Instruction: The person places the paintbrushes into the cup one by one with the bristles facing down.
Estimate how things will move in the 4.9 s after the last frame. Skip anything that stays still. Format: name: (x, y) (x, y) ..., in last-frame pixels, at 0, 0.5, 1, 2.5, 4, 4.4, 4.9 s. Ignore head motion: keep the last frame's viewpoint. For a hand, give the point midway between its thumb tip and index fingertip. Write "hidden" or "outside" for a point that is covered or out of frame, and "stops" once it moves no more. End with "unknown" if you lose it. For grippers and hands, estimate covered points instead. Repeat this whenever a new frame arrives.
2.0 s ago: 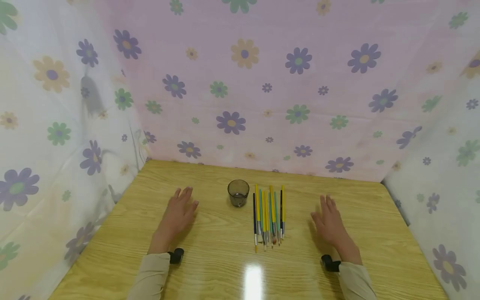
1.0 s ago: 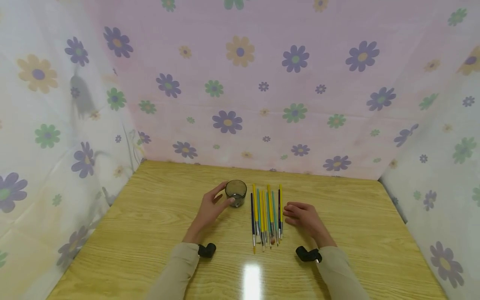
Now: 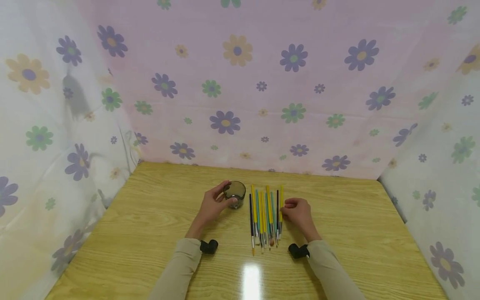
yellow paintbrush with white bristles: (282, 212) (285, 213) (285, 213) (292, 211) (264, 178) (257, 176) (250, 174)
right hand: (278, 206) (279, 207) (280, 208) (288, 205) (259, 177) (250, 176) (244, 175)

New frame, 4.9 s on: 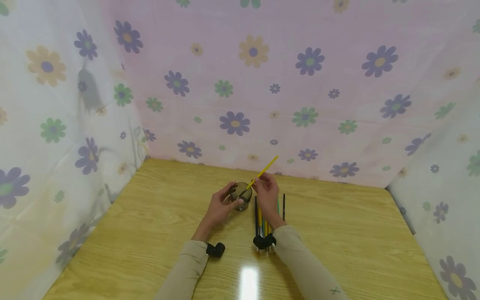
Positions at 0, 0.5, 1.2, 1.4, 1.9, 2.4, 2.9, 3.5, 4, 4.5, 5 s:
thin dark paintbrush: (284, 219) (284, 219) (284, 219) (284, 219) (284, 219) (284, 219) (286, 220) (289, 220) (290, 219) (292, 218) (294, 213)
right hand: (252, 177) (250, 175) (271, 188) (276, 192) (291, 204) (283, 209) (281, 211) (284, 215) (284, 214) (287, 212) (290, 210)

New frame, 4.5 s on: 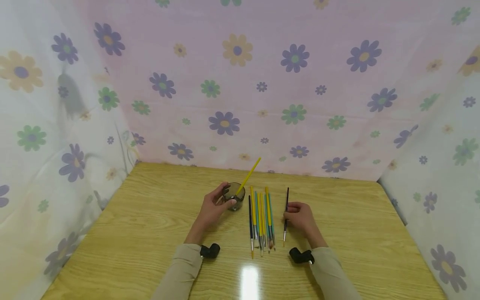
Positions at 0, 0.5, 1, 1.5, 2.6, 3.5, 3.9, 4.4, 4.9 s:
thin dark paintbrush: (286, 216) (287, 211) (284, 194) (275, 178) (252, 179) (247, 183) stops
right hand: (281, 210) (283, 208) (280, 192) (267, 177) (247, 178) (252, 186) (266, 194) (274, 205) (274, 207)

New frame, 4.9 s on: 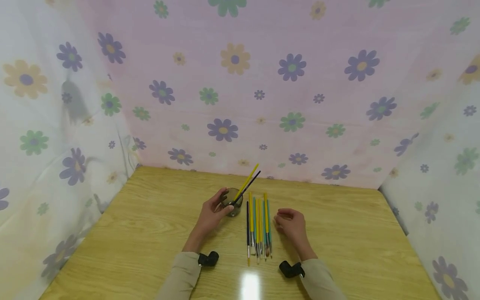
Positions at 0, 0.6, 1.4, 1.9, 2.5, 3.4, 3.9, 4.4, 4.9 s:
teal paintbrush: (269, 227) (269, 227) (273, 226) (275, 225) (277, 223) (278, 215) (276, 199) (270, 184) (262, 181)
right hand: (272, 214) (267, 220) (270, 218) (269, 221) (271, 219) (274, 209) (272, 196) (262, 184) (254, 182)

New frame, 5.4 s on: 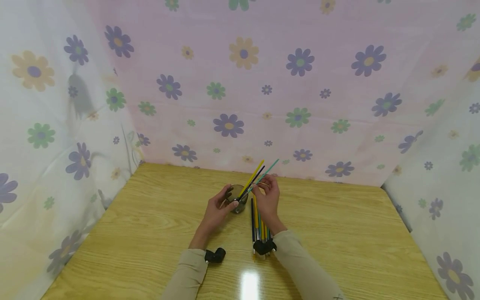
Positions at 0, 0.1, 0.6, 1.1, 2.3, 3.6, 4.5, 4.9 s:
teal paintbrush: (260, 179) (260, 178) (256, 182) (251, 186) stops
right hand: (252, 181) (252, 181) (249, 181) (248, 183) (276, 207) (267, 214) stops

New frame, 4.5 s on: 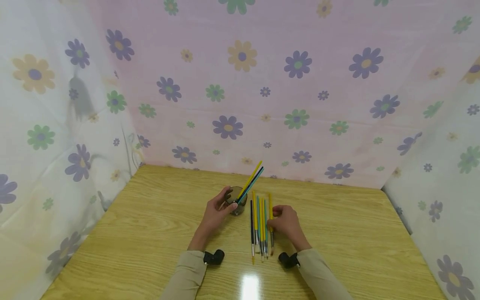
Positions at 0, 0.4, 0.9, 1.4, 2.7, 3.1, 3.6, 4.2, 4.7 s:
yellow paintbrush with brown bristles: (271, 223) (273, 222) (276, 220) (274, 216) (276, 189) (271, 182) (263, 181) (257, 181) (256, 184)
right hand: (266, 216) (268, 214) (272, 212) (271, 208) (271, 188) (264, 182) (257, 181) (252, 180) (252, 183)

